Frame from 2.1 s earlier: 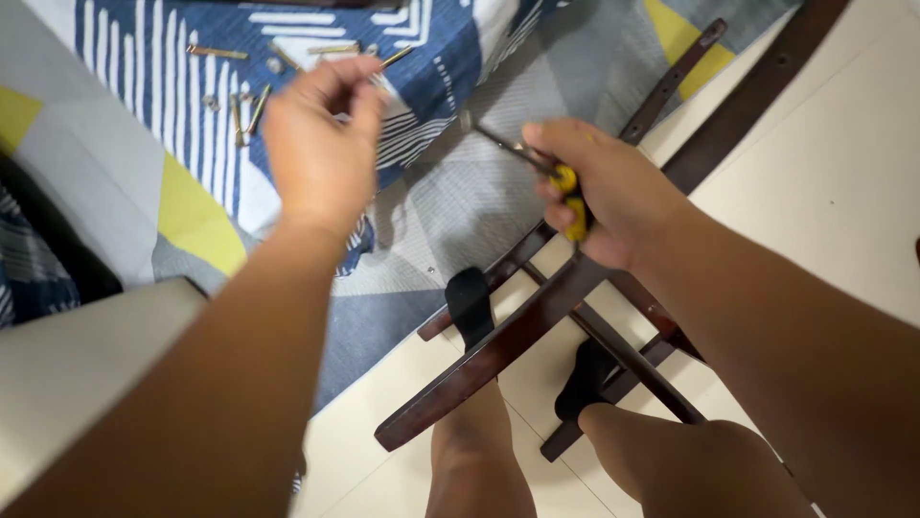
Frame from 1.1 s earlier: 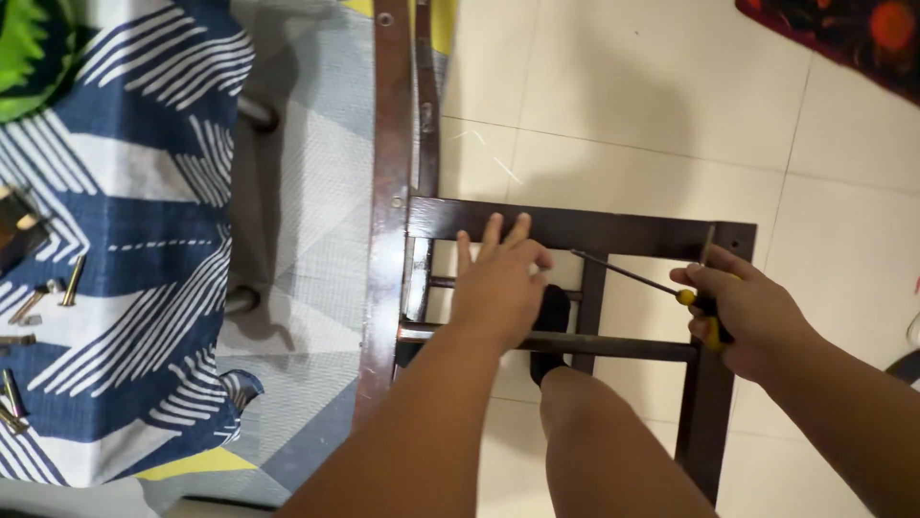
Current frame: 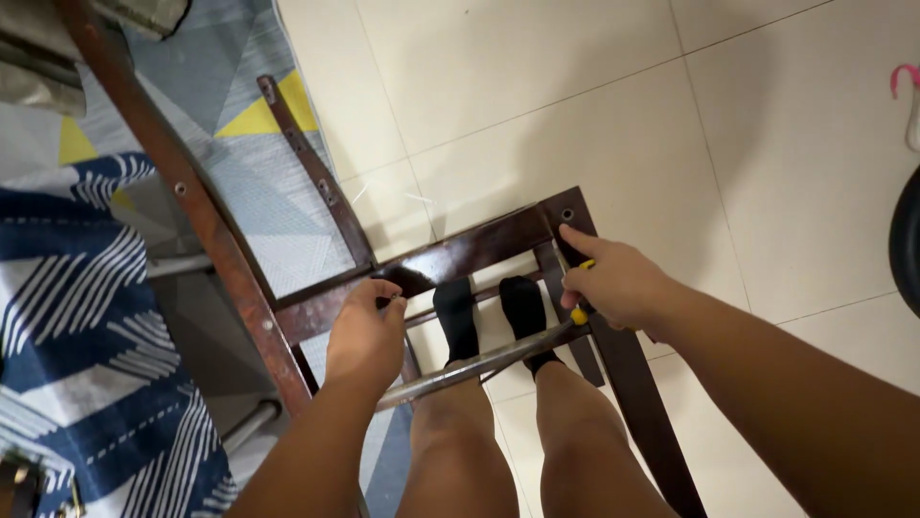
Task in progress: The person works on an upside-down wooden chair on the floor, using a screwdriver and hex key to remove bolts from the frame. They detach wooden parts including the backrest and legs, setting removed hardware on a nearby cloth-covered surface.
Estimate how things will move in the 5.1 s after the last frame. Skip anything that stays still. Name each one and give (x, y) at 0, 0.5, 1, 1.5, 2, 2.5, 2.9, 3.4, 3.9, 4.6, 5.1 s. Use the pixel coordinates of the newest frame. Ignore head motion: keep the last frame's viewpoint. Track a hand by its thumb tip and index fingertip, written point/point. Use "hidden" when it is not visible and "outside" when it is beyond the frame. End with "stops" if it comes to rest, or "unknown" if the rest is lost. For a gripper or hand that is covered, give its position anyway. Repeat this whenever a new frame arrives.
dark wooden chair frame: (431, 268) (455, 261) (469, 265) (454, 269) (451, 269) (474, 265) (490, 260) stops
yellow and black T-handle hex key: (584, 299) (578, 304) (609, 280) (596, 270) (588, 271) (609, 266) stops
long brass bolt: (559, 256) (554, 260) (584, 229) (574, 212) (556, 219) (581, 212) stops
small silver barrel nut: hidden (464, 200) (487, 196) (508, 191) (495, 187) (525, 202) (524, 197) (523, 191) (521, 185) hidden hidden
left hand: (399, 301)/(392, 292) (462, 205)/(466, 199) (510, 197)/(517, 191) (498, 187)/(506, 189) (495, 197)/(502, 184) (514, 200)/(518, 208) (530, 214)/(529, 226) (539, 220)/(540, 232) (524, 187)/(518, 193) (532, 217)/(537, 228) (535, 216)/(539, 226)
right hand: (569, 281)/(566, 226) (561, 285)/(566, 228) (585, 256)/(587, 218) (578, 241)/(583, 220) (562, 239)/(570, 239) (584, 236)/(592, 232) stops

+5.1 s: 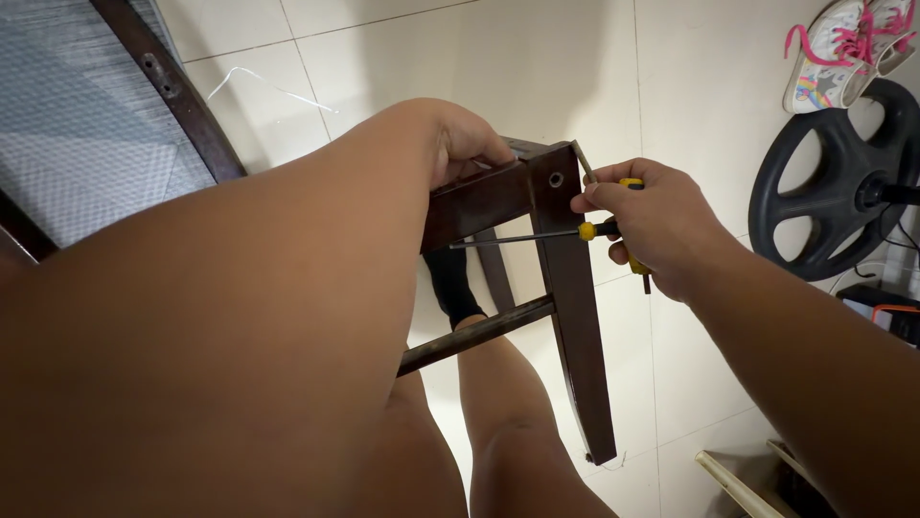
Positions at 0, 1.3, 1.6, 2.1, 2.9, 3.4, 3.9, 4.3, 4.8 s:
dark wooden chair frame: (448, 214) (459, 213) (461, 212) (464, 212) (458, 210) (464, 211) (486, 210) (484, 210) (461, 221)
yellow and black T-handle hex key: (607, 227) (607, 231) (608, 231) (606, 231) (608, 236) (623, 244) (584, 219) (591, 225) (692, 258)
long brass bolt: (584, 163) (586, 166) (587, 166) (587, 165) (584, 174) (571, 198) (553, 190) stops
left hand: (514, 158)/(517, 171) (520, 169)/(515, 172) (516, 176)/(513, 182) (515, 167)/(515, 173) (512, 171)/(511, 175) (515, 137)/(492, 144) (547, 143)/(521, 152) (551, 146)/(529, 156) (484, 119)/(482, 125)
right hand: (588, 190)/(591, 189) (591, 193)/(589, 193) (590, 192)/(589, 192) (591, 193)/(589, 193) (590, 200)/(588, 198) (585, 215)/(594, 218) (547, 191)/(563, 195) (552, 191)/(565, 191) (655, 264)/(663, 244)

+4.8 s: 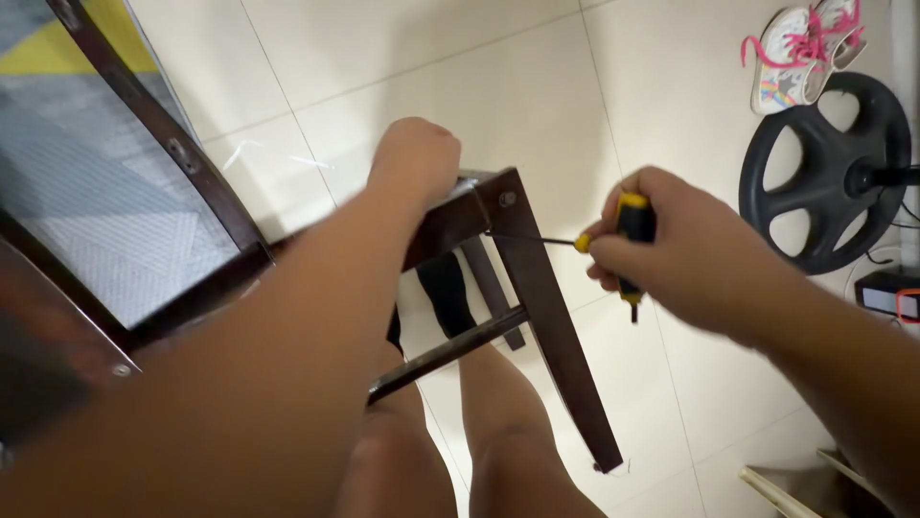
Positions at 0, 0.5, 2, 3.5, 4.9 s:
dark wooden chair frame: (431, 235) (351, 272) stops
yellow and black T-handle hex key: (630, 239) (648, 267) (605, 242) (582, 237) (604, 219)
left hand: (448, 146)/(449, 152) (526, 208)/(537, 216) (530, 194)/(538, 210) (526, 197)/(532, 209) (526, 190)/(553, 197)
right hand: (597, 248)/(606, 231) (613, 267)/(640, 263) (595, 260)/(587, 210) (602, 241)/(604, 226) (590, 252)/(614, 199)

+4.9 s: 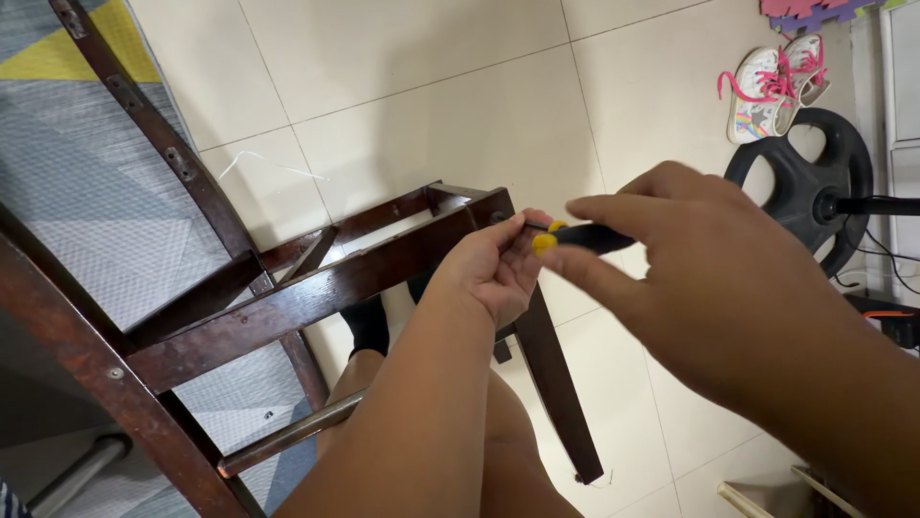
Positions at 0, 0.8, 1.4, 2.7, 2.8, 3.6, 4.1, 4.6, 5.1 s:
yellow and black T-handle hex key: (584, 239) (570, 257) (553, 230) (571, 233) (578, 239) (569, 258) (563, 238) (570, 243) (567, 236)
left hand: (513, 209)/(538, 217) (512, 219)/(519, 232) (510, 209)/(520, 228) (522, 204)/(517, 224) (523, 208)/(518, 228) (521, 204)/(529, 230) (507, 208)/(521, 219) (519, 206)/(516, 233) (509, 215)/(530, 220)
right hand: (569, 269)/(592, 221) (568, 285)/(594, 248) (576, 266)/(613, 186) (576, 286)/(618, 224) (558, 281)/(623, 140) (559, 294)/(576, 245) (584, 239)/(607, 181) (533, 287)/(620, 149) (595, 199)/(596, 191)

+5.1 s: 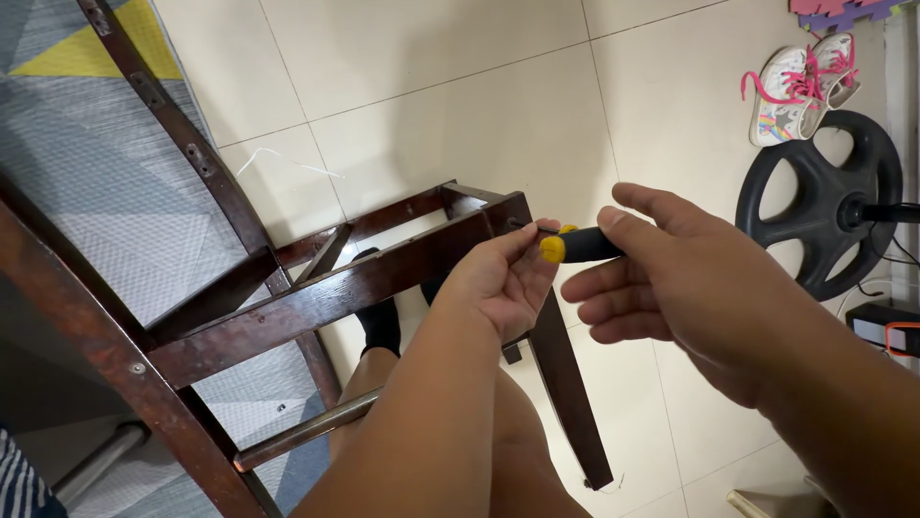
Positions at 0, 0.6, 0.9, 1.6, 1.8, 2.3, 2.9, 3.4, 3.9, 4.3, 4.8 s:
yellow and black T-handle hex key: (584, 245) (601, 232) (592, 238) (593, 237) (599, 246) (592, 255) (580, 273) (578, 244) (581, 232) (576, 232) (583, 223)
left hand: (524, 222)/(546, 227) (539, 211)/(534, 230) (539, 206)/(537, 233) (521, 220)/(542, 221) (509, 224)/(535, 242) (425, 292)/(395, 253) (426, 294)/(393, 257) (425, 295)/(391, 257) (420, 295)/(388, 255) (425, 294)/(390, 255) (398, 287)/(395, 253)
right hand: (615, 210)/(614, 200) (636, 283)/(631, 176) (589, 268)/(622, 225) (571, 276)/(628, 197) (576, 279)/(606, 244) (590, 206)/(588, 238) (585, 232)/(581, 214) (549, 262)/(567, 201) (555, 250)/(576, 227) (531, 242)/(545, 271) (535, 233)/(558, 260)

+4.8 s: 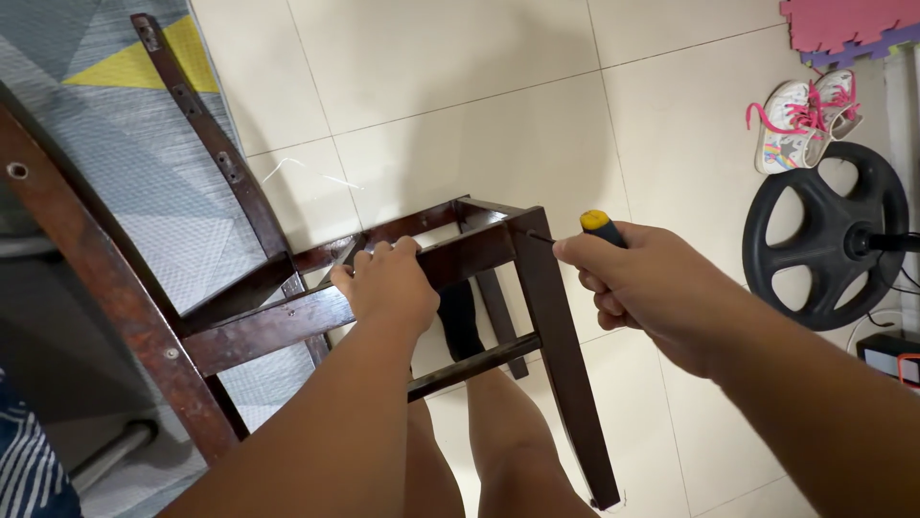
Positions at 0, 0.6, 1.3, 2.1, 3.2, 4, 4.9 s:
dark wooden chair frame: (374, 288) (380, 286) (389, 280) (235, 366) stops
yellow and black T-handle hex key: (604, 235) (622, 201) (462, 281) outside outside outside outside
left hand: (417, 294)/(415, 261) (408, 293)/(401, 235) (340, 346)/(300, 301) outside/(35, 466) outside outside (267, 442)/(219, 394)
right hand: (558, 242)/(578, 269) (581, 242)/(605, 253) (484, 312)/(470, 294) (109, 497)/(44, 500) outside (32, 447)/(23, 440) (453, 406)/(444, 330)

